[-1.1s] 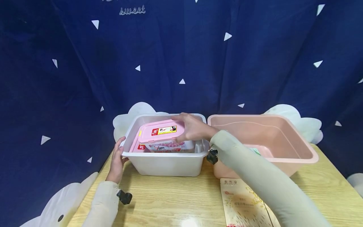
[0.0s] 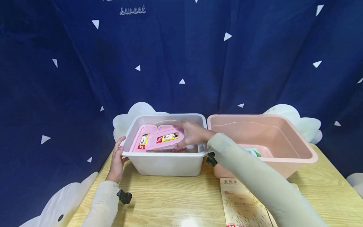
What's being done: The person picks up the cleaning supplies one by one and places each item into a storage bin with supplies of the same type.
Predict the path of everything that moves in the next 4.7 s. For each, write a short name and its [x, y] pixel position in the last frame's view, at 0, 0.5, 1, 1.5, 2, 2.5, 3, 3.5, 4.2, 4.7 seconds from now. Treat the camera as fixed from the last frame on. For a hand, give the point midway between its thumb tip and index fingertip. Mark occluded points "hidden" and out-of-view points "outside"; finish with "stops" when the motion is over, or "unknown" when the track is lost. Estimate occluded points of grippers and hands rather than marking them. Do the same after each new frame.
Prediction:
clear box with pink lid: [166, 140] [169, 142] [170, 145] [170, 146] [170, 147] [171, 147] [170, 147] [177, 148] stops
right hand: [175, 136] [180, 140] [183, 143] [185, 147] [186, 145] [187, 145] [182, 146] [188, 137] [212, 160] [229, 166]

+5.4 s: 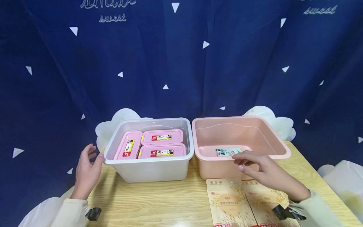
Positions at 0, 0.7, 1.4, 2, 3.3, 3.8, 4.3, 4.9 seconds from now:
left hand: [100, 148] [166, 170] [199, 161] [229, 159] [242, 178] [229, 185] [212, 183] [209, 185]
right hand: [237, 162] [258, 156] [275, 144] [287, 144] [283, 149] stops

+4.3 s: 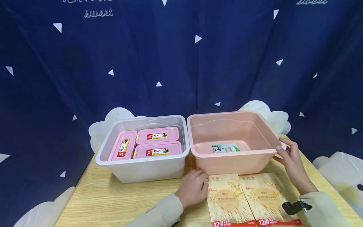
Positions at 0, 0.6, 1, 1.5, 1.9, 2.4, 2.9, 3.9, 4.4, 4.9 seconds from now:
cream pouch with wheat print: [228, 200] [228, 200] [226, 199] [225, 198] [222, 198] [224, 199] [223, 197] [223, 200] [224, 200] [218, 188]
left hand: [209, 180] [206, 182] [208, 182] [207, 180] [209, 180] [214, 180] [215, 173] [220, 177] [222, 177] [218, 160]

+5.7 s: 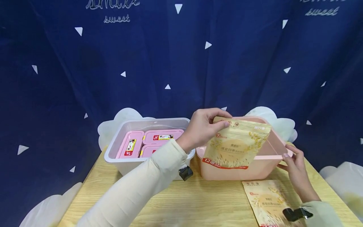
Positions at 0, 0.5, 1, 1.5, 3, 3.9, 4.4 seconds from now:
cream pouch with wheat print: [234, 144] [227, 130] [225, 127] [225, 133] [225, 142] [214, 149] [214, 149]
left hand: [231, 121] [224, 108] [222, 106] [225, 113] [225, 126] [219, 130] [234, 150]

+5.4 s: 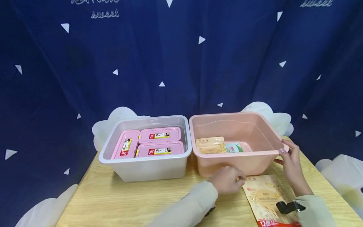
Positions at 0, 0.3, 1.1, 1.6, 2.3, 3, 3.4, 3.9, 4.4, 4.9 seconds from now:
cream pouch with wheat print: [267, 199] [267, 199] [269, 199] [269, 200] [266, 200] [266, 199] [260, 199] [255, 199] [251, 200] [250, 199]
left hand: [246, 181] [249, 183] [248, 190] [246, 192] [247, 189] [246, 181] [242, 181] [240, 176] [240, 174] [240, 172]

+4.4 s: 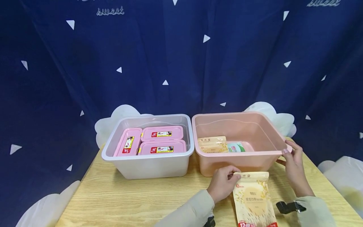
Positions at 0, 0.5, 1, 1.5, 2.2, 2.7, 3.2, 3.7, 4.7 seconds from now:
cream pouch with wheat print: [254, 199] [252, 199] [253, 196] [243, 175] [235, 157] [233, 144] [228, 124] [223, 127] [229, 136]
left hand: [242, 174] [243, 171] [246, 169] [244, 159] [236, 136] [234, 121] [228, 97] [225, 104] [230, 118]

